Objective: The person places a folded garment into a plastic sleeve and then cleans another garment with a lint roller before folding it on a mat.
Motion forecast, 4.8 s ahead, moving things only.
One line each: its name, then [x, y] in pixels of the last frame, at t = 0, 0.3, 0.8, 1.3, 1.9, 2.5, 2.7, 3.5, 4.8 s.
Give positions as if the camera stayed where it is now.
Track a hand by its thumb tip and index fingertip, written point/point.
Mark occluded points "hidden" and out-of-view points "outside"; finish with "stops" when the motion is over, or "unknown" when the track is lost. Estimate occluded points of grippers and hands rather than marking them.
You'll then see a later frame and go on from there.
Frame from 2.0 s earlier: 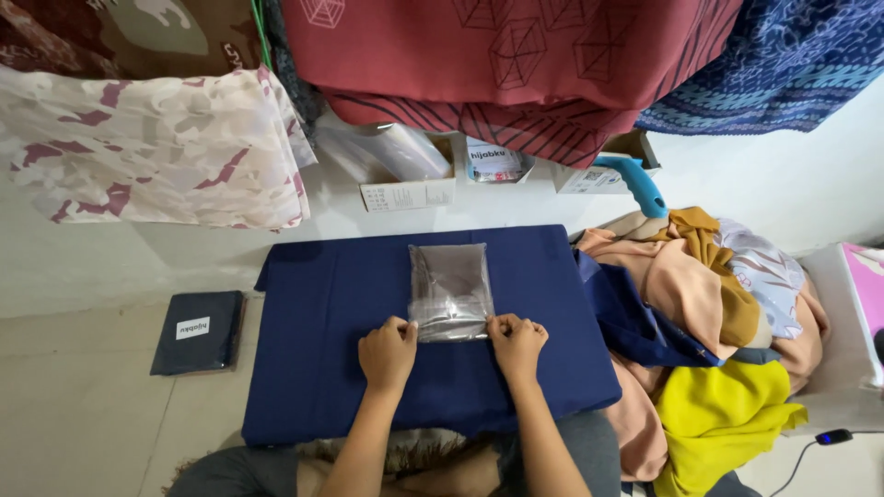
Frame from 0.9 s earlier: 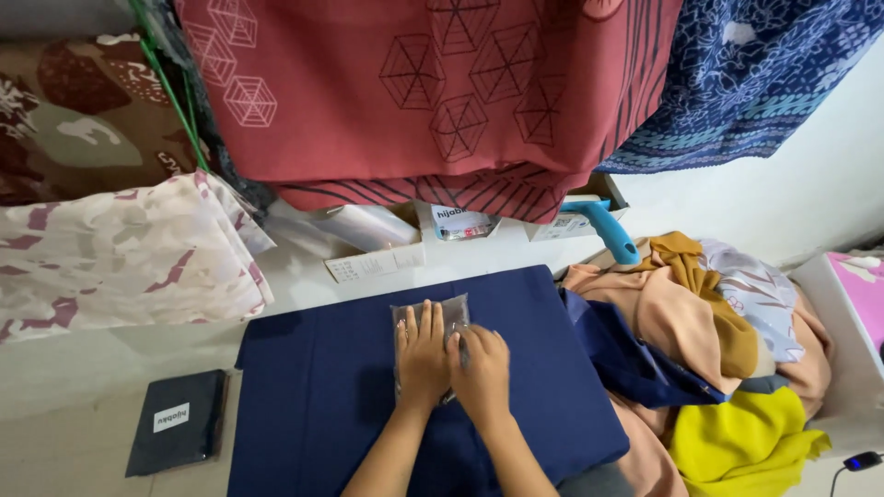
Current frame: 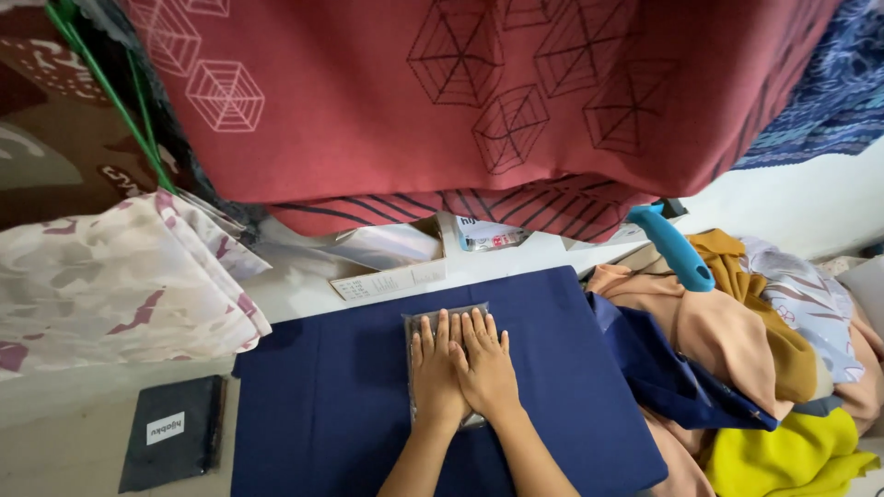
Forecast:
brown garment in plastic sleeve: [450, 366] [450, 366] [451, 371] [449, 373] [457, 365] outside outside [464, 444] [450, 382]
left hand: [473, 354]/[459, 319] [474, 354]/[458, 319] [474, 357]/[457, 319] [428, 345]/[428, 334] [447, 417]/[442, 409] outside/[408, 453] outside/[384, 458] [427, 406]/[396, 379] [447, 364]/[439, 330]
right hand: [451, 347]/[463, 318] [450, 346]/[462, 318] [451, 348]/[463, 320] [465, 336]/[469, 312] [482, 422]/[485, 395] [515, 476]/[524, 433] [517, 488]/[525, 397] [481, 394]/[494, 359] [445, 365]/[457, 327]

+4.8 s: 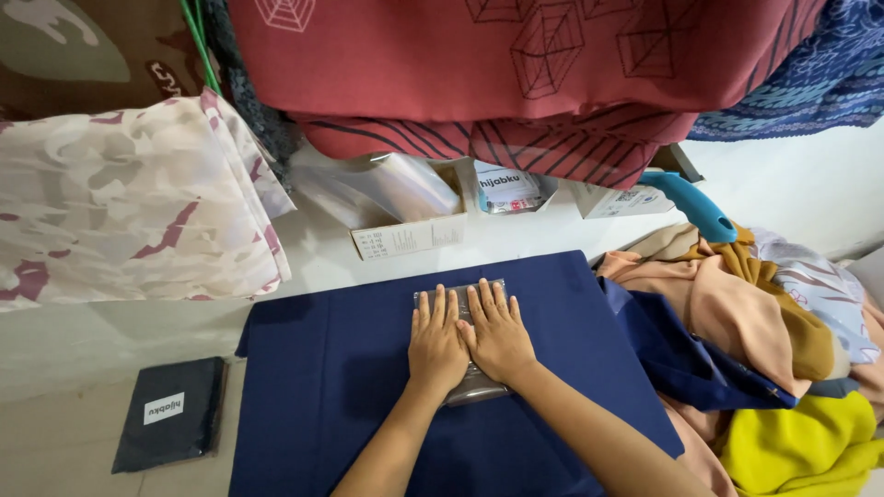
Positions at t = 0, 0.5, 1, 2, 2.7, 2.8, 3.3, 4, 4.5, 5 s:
brown garment in plastic sleeve: [464, 342] [463, 341] [463, 341] [462, 344] [462, 344] [461, 344] [462, 346] [420, 379] [101, 410] [150, 390]
left hand: [461, 326]/[453, 293] [462, 326]/[452, 292] [457, 328]/[451, 292] [485, 330]/[459, 298] [485, 329]/[459, 301] [484, 329]/[458, 301] [463, 309]/[454, 287] [401, 345]/[394, 326] [54, 449]/[47, 436] [129, 413]/[132, 413]
right hand: [460, 324]/[471, 290] [458, 322]/[470, 290] [459, 322]/[468, 290] [469, 337]/[472, 298] [468, 337]/[473, 299] [468, 337]/[472, 300] [469, 332]/[488, 288] [524, 302]/[512, 282] [507, 299]/[498, 285] [506, 304]/[503, 289]

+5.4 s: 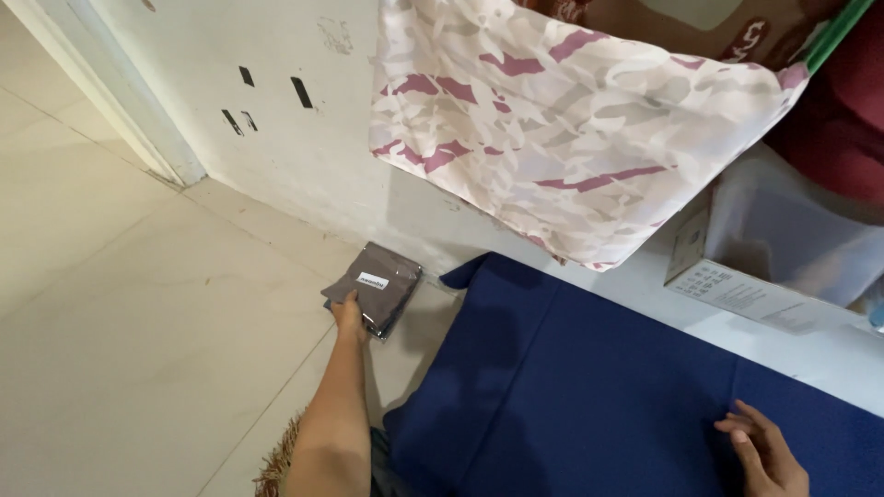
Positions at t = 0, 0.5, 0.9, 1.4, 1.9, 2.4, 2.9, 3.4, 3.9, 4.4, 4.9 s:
left hand: [351, 291]/[349, 294] [344, 297]/[343, 300] [344, 300]/[333, 303] [384, 302]/[365, 281] [382, 305]/[360, 284] [511, 312]/[518, 294] outside outside outside outside outside
right hand: [736, 437]/[739, 413] [733, 433]/[736, 406] [731, 431]/[734, 406] [730, 427]/[732, 402] [725, 427]/[728, 395] outside outside unknown

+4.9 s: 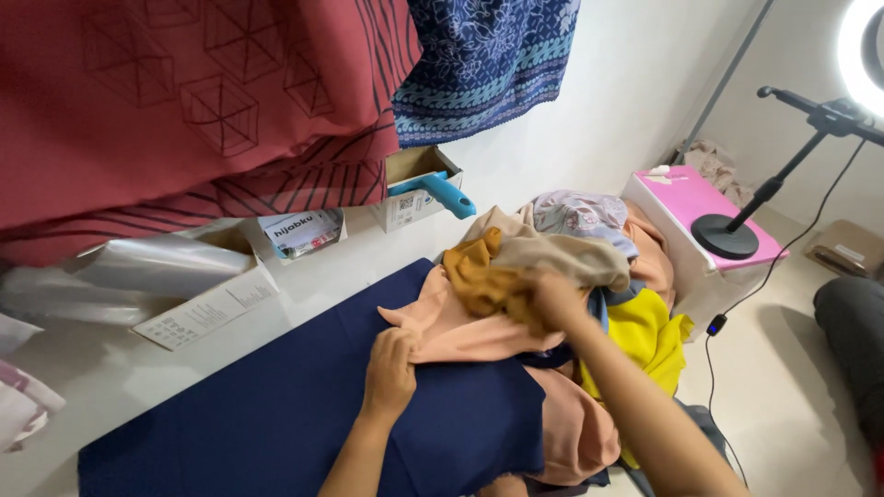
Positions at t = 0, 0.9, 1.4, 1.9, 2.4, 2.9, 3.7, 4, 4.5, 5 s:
peach scarf: [456, 331] [470, 332] [453, 327] [427, 354] [422, 354] [502, 302] [430, 462] [383, 451] [380, 448] [364, 454]
mustard scarf: [490, 280] [535, 261] [552, 255] [546, 270] [546, 270] [546, 270] [546, 270] [484, 275] [552, 205] [490, 287]
beige scarf: [559, 254] [559, 254] [559, 254] [559, 254] [559, 254] [551, 256] [537, 260] [553, 270] [601, 242] [538, 276]
left hand: [411, 353]/[416, 344] [437, 369]/[437, 361] [309, 352]/[310, 387] [306, 400]/[313, 389] [328, 403]/[331, 404] [336, 412]/[344, 400] [231, 402]/[233, 397] [236, 408]/[235, 399] [242, 422]/[241, 408] [232, 424]/[229, 407]
right hand: [527, 289]/[511, 287] [520, 317]/[519, 311] [548, 267]/[547, 264] [522, 347]/[495, 329] [517, 322]/[515, 317] [646, 207]/[652, 207] [499, 326]/[492, 288] [544, 300]/[531, 292] [599, 267]/[612, 252] [550, 297]/[555, 293]

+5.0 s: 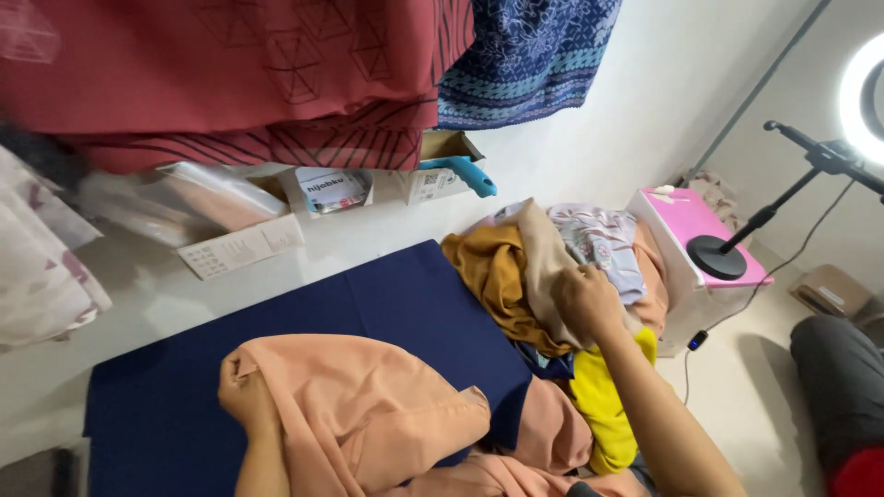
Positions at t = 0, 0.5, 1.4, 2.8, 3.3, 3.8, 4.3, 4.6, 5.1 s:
peach scarf: [370, 414] [367, 424] [297, 436] [325, 445] [292, 460] hidden outside [308, 421] [313, 358]
left hand: [252, 368]/[251, 353] [241, 366]/[242, 357] [124, 491]/[144, 481] [116, 473]/[104, 477] outside unknown
right hand: [560, 292]/[565, 289] [447, 396]/[451, 377] [416, 278]/[413, 257] [426, 300]/[429, 304] [496, 194]/[492, 188] outside [524, 192]/[528, 188] [476, 211]/[482, 202] [421, 232]/[430, 226]

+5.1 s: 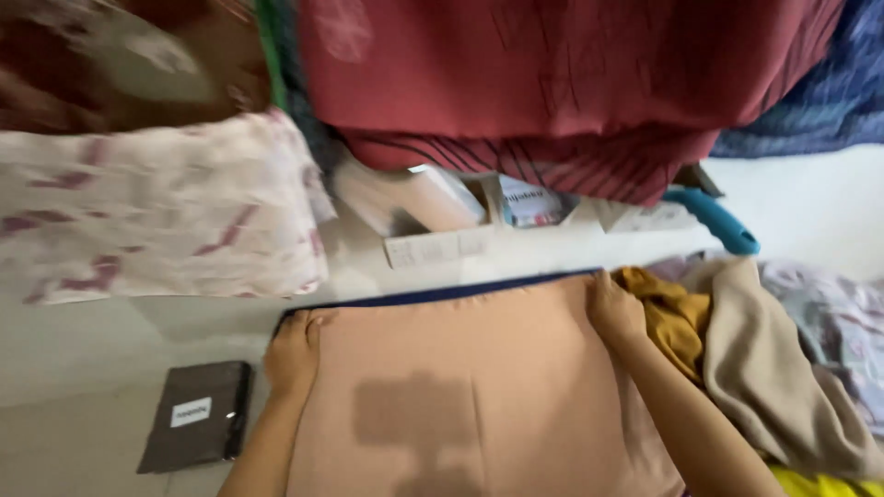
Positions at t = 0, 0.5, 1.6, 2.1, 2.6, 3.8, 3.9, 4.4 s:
peach scarf: [463, 393] [472, 399] [483, 417] [468, 440] stops
blue lint roller: [711, 217] [711, 217] [711, 217] [667, 211] hidden [436, 462] [387, 423] [381, 414]
left hand: [315, 323]/[305, 312] [412, 376]/[405, 340] [408, 454]/[380, 412] [302, 439]/[279, 411] [212, 469]/[208, 449] [325, 465]/[323, 436] [325, 468]/[321, 436] [321, 469]/[312, 438]
right hand: [593, 288]/[603, 283] [469, 371]/[471, 352] [628, 394]/[633, 370] [665, 225]/[691, 198] unknown

